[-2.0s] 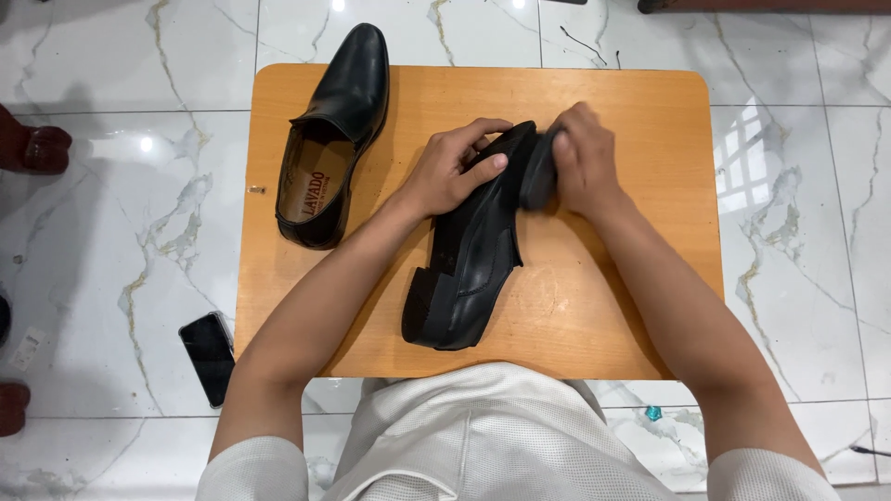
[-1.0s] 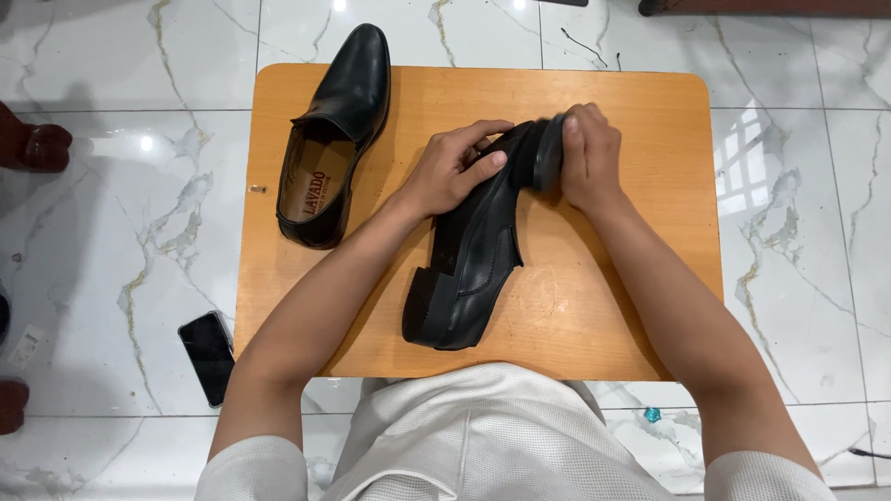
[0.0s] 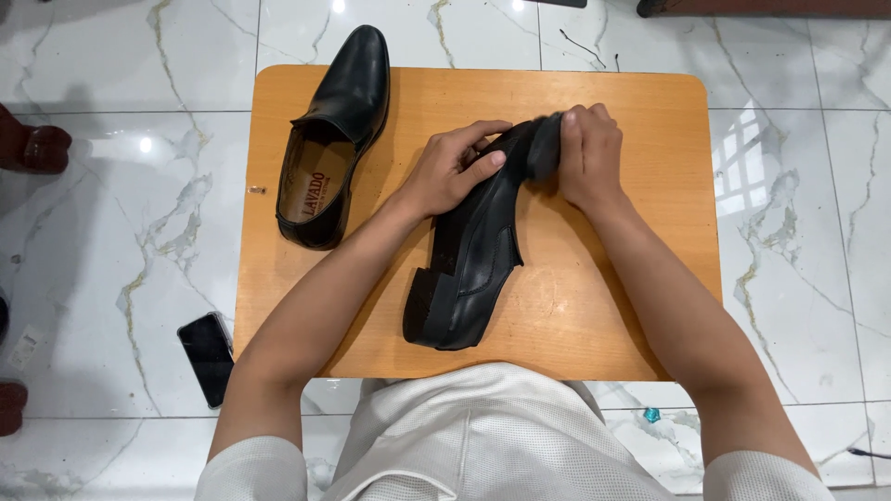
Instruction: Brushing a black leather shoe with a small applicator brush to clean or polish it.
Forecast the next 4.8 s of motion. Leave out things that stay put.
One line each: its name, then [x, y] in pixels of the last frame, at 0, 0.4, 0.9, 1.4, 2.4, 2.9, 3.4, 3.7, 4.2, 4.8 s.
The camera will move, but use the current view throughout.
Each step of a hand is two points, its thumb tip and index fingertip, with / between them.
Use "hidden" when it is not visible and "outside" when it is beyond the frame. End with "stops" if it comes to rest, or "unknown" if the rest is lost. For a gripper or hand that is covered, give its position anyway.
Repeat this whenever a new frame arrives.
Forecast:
black leather loafer: [475, 244] [474, 244] [461, 243] [468, 235] [464, 258] [460, 253] [456, 249] [457, 248] [447, 255] [470, 255]
small oval black shoe brush: [543, 147] [549, 144] [523, 197] [522, 187] [551, 158] [538, 169] [536, 167] [531, 169] [506, 220] [521, 185]
left hand: [505, 156]/[512, 125] [504, 159]/[514, 125] [491, 164]/[522, 119] [486, 152]/[515, 112] [500, 168]/[534, 136] [492, 162]/[526, 134] [489, 151]/[524, 146] [491, 147]/[525, 145] [494, 149]/[528, 154] [492, 153]/[526, 122]
right hand: [573, 121]/[564, 145] [576, 118]/[568, 143] [551, 166]/[541, 168] [553, 154]/[539, 128] [592, 122]/[569, 116] [579, 130]/[552, 126] [575, 129]/[555, 130] [562, 130]/[556, 147] [522, 194]/[521, 179] [545, 151]/[539, 133]

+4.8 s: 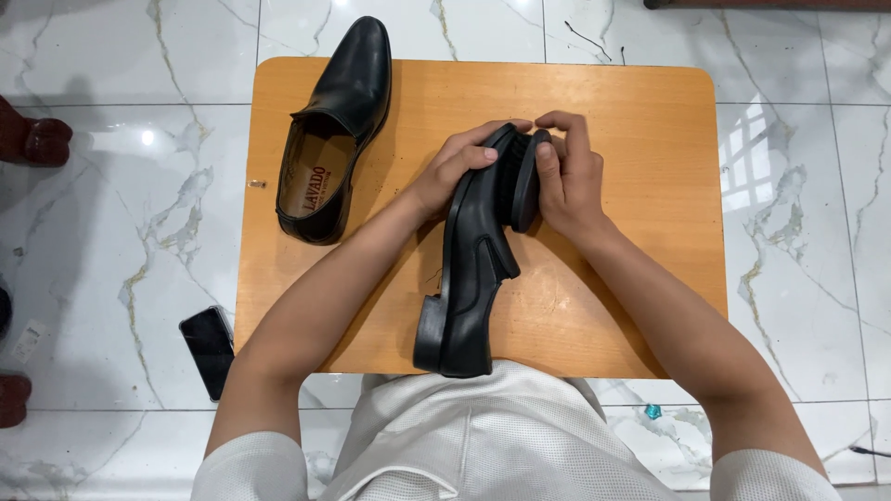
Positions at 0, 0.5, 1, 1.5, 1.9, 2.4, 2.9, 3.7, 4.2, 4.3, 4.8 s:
black leather loafer: [472, 252] [486, 247] [493, 242] [493, 244] [492, 244] [492, 243] [490, 245] [486, 244] [483, 247] [482, 248] [490, 249]
small oval black shoe brush: [523, 181] [517, 165] [519, 143] [516, 148] [519, 147] [516, 148] [512, 148] [511, 179] [525, 222] [520, 219] [534, 220]
left hand: [494, 148]/[530, 117] [492, 146]/[517, 107] [481, 142]/[494, 102] [485, 142]/[507, 101] [483, 142]/[505, 101] [483, 142]/[508, 99] [479, 142]/[506, 98] [477, 138]/[503, 93] [481, 144]/[506, 104] [481, 142]/[507, 104] [494, 145]/[511, 114]
right hand: [548, 146]/[542, 128] [510, 184]/[537, 137] [518, 170]/[536, 97] [516, 175]/[527, 118] [514, 182]/[525, 115] [515, 183]/[525, 114] [509, 185]/[522, 116] [518, 210]/[507, 147] [551, 247]/[514, 194] [547, 244]/[511, 193] [553, 252]/[508, 196]

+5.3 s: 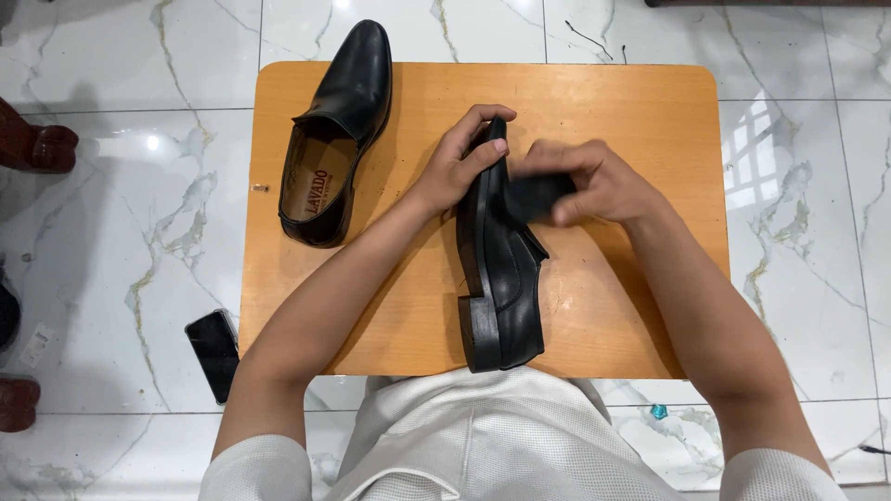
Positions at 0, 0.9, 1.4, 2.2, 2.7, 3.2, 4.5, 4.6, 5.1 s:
black leather loafer: [497, 250] [498, 250] [501, 251] [502, 252] [502, 253] [501, 252] [496, 231] stops
small oval black shoe brush: [537, 193] [540, 162] [535, 169] [546, 173] [547, 130] [552, 166] [552, 155] [557, 197] [551, 184]
left hand: [503, 141]/[512, 111] [507, 138]/[516, 112] [513, 130]/[516, 115] [502, 115]/[519, 115] [498, 119]/[520, 116] [498, 116]/[518, 111] [480, 101]/[494, 104] [475, 97]/[489, 96] [502, 126]/[490, 74]
right hand: [556, 223]/[517, 168] [547, 197]/[524, 135] [562, 193]/[530, 147] [557, 186]/[536, 165] [565, 121]/[551, 120] [559, 159]/[541, 155] [559, 128]/[556, 133] [553, 182]/[542, 177] [548, 153]/[539, 162]

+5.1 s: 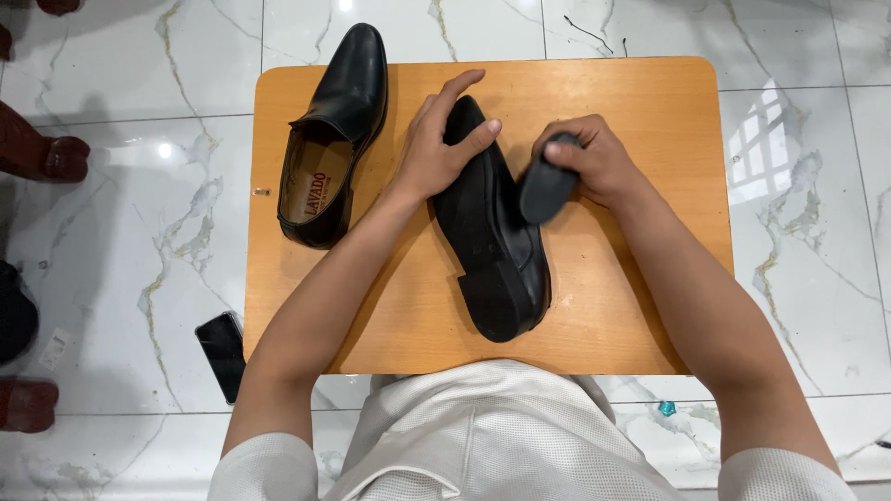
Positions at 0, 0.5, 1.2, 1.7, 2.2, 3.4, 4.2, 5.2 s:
black leather loafer: [490, 225] [486, 232] [475, 235] stops
small oval black shoe brush: [547, 181] [541, 219] [509, 248] [529, 217] [508, 268] [533, 204] [529, 253] [516, 225]
left hand: [495, 124]/[483, 73] [492, 132]/[498, 107] [493, 143]/[500, 107] stops
right hand: [543, 150]/[535, 160] [525, 199]/[551, 205] [501, 210]/[533, 218] [522, 179]/[552, 193] [494, 245]/[528, 231] [520, 170]/[551, 192] [524, 239]/[526, 229] [506, 199]/[540, 193]

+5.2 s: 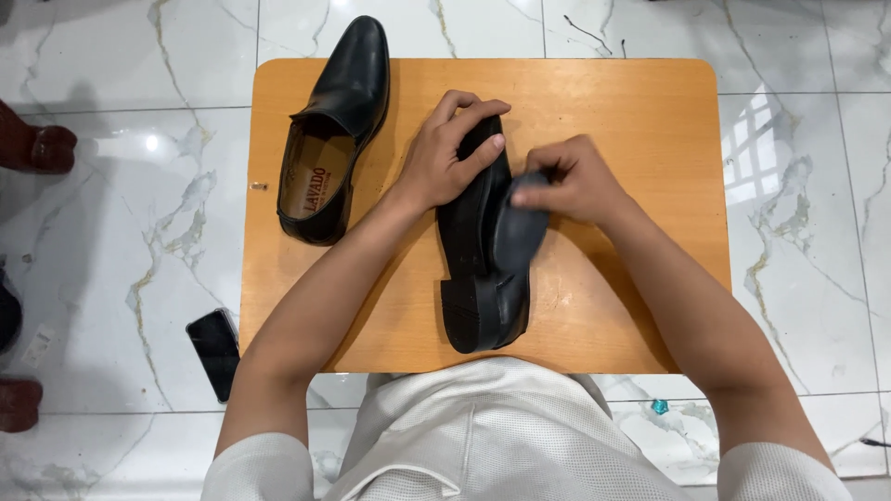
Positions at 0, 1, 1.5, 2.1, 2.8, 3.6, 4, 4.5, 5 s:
black leather loafer: [477, 235] [479, 237] [482, 238] [479, 236] [480, 236] [481, 237] [480, 237] [474, 253] [467, 253]
small oval black shoe brush: [519, 224] [522, 200] [523, 150] [526, 148] [529, 131] [532, 116] [519, 138] [531, 130] [489, 177]
left hand: [499, 138]/[506, 109] [499, 148]/[494, 111] [497, 154]/[497, 115] [498, 146]/[496, 108] [498, 142]/[496, 105] [500, 142]/[497, 105] [490, 135]/[498, 104] [503, 174]/[515, 103] [458, 149]/[481, 104]
right hand: [510, 198]/[544, 192] [507, 168]/[528, 184] [536, 105]/[543, 136] [531, 99]/[539, 133] [541, 84]/[547, 124] [540, 67]/[551, 116] [514, 87]/[527, 130] [540, 74]/[545, 123] [526, 132]/[505, 140]

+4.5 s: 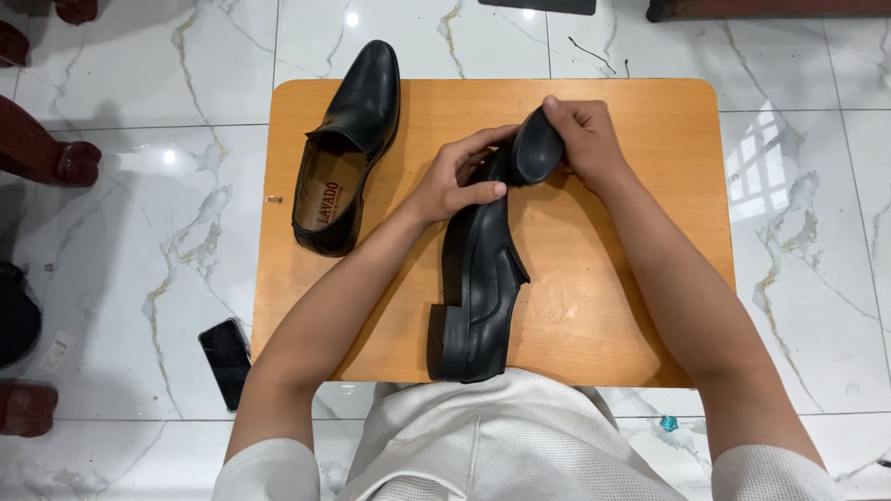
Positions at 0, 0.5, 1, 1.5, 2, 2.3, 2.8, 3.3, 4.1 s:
black leather loafer: [480, 264] [473, 265] [471, 270] [473, 273] [476, 278] [481, 282] [492, 281] [486, 281] [480, 286]
small oval black shoe brush: [536, 146] [495, 192] [483, 202] [493, 181] [480, 218] [481, 202] [495, 159] [478, 175] [475, 187]
left hand: [509, 189]/[521, 122] [466, 165]/[488, 122] [462, 163]/[474, 146] [460, 156]/[471, 145] [464, 157]/[482, 151] [465, 159]/[483, 157] [470, 134]/[495, 163] [445, 129]/[496, 119] [435, 119]/[505, 120]
right hand: [545, 94]/[550, 140] [531, 149]/[511, 156] [483, 183]/[498, 196] [482, 204]/[513, 173] [471, 219]/[499, 203] [491, 201]/[506, 193] [517, 141]/[520, 158] [478, 206]/[502, 168] [487, 213]/[470, 156]

